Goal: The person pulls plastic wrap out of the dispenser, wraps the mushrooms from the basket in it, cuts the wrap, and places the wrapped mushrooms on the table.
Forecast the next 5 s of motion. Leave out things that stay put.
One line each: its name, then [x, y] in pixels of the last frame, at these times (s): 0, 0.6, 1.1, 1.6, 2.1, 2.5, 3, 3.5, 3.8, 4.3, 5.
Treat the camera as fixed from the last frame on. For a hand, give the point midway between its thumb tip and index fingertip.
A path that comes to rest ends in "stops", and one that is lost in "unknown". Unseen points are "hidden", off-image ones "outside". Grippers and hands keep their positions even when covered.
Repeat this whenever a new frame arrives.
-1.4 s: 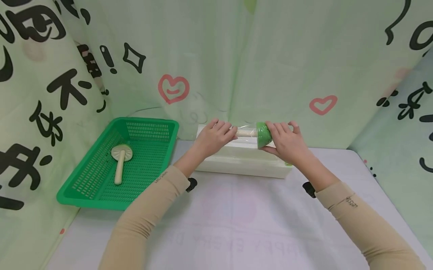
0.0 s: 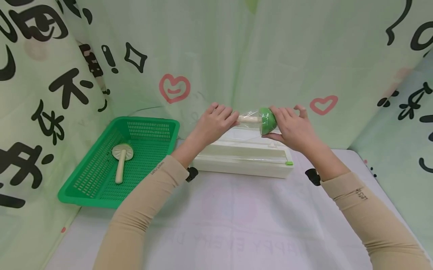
green-capped toy mushroom: [255, 120] [258, 115] [261, 110] [260, 108] [256, 141] [248, 186] [242, 203] stops
clear plastic wrap sheet: [248, 130] [250, 127] [251, 124] [250, 123] [249, 145] [244, 176] [241, 185] stops
left hand: [241, 118] [243, 111] [245, 107] [244, 104] [240, 136] [234, 182] [232, 200] [231, 202] [230, 204] [229, 206] [224, 202]
right hand: [273, 123] [274, 118] [278, 114] [277, 113] [274, 147] [267, 189] [259, 205] [256, 203] stops

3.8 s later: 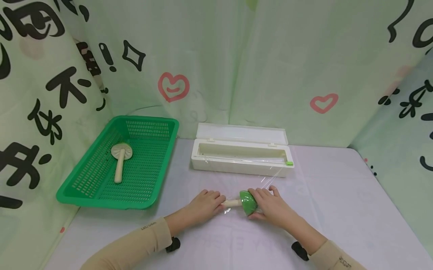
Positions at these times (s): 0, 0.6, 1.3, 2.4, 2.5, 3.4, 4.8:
green-capped toy mushroom: [237, 203] [238, 202] [239, 201] [238, 198] [238, 197] [238, 187] [239, 180]
clear plastic wrap sheet: [239, 186] [239, 187] [239, 186] [239, 183] [239, 183] [238, 177] [238, 174]
left hand: [230, 203] [229, 205] [223, 202] [224, 196] [224, 194] [230, 183] [240, 180]
right hand: [254, 202] [255, 202] [257, 201] [255, 196] [255, 196] [252, 187] [254, 180]

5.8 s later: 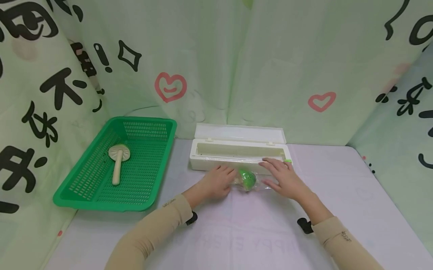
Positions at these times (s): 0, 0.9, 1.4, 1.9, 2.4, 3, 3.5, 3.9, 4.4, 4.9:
left hand: [239, 179] [273, 157] [290, 158] [293, 159] [287, 161] [273, 159] [253, 158] [213, 155] [201, 153] [200, 152]
right hand: [266, 171] [288, 160] stops

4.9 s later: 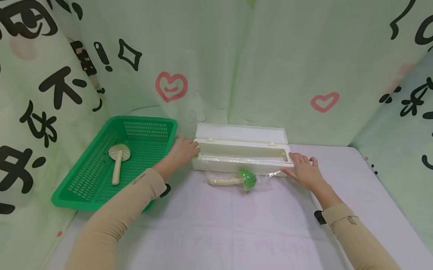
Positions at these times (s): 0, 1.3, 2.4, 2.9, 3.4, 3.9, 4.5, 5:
left hand: [200, 152] [216, 168] [225, 187] [238, 179] [242, 180] stops
right hand: [290, 160] [287, 176] [271, 194] [269, 193] [268, 184] [268, 185] [265, 184] [258, 180]

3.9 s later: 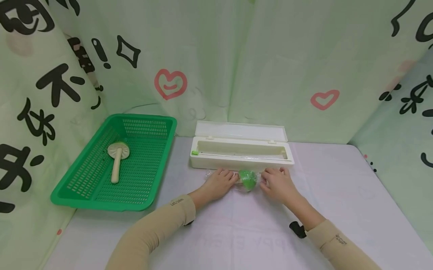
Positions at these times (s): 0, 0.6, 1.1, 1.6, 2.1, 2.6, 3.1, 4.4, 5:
clear plastic wrap sheet: [242, 180] [241, 180] [238, 180] [232, 179] [231, 179] [232, 179] stops
left hand: [241, 178] [240, 179] [240, 179] [225, 176] [213, 175] [215, 175] [221, 172] [241, 178] [237, 181]
right hand: [268, 183] [265, 182] [257, 178] stops

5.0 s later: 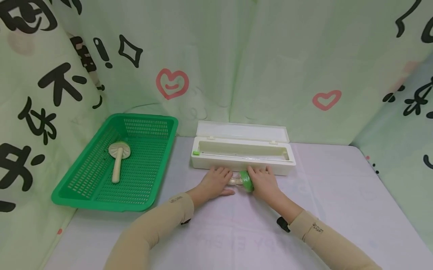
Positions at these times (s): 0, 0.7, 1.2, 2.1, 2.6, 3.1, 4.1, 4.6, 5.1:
green-capped toy mushroom: [236, 181] [235, 183] [237, 184] [234, 183] [235, 183] [233, 184] [237, 183] [278, 182] [322, 183]
clear plastic wrap sheet: [236, 181] [236, 182] [237, 183] [235, 182] [235, 183] [233, 183] [238, 183] [280, 182] [323, 182]
left hand: [238, 182] [236, 181] [234, 182] [227, 182] [227, 182] [229, 183] [232, 181] [269, 181] [309, 182]
right hand: [256, 178] [254, 178] [257, 180] [261, 181] [253, 179] [247, 181] [253, 182] [292, 181] [335, 182]

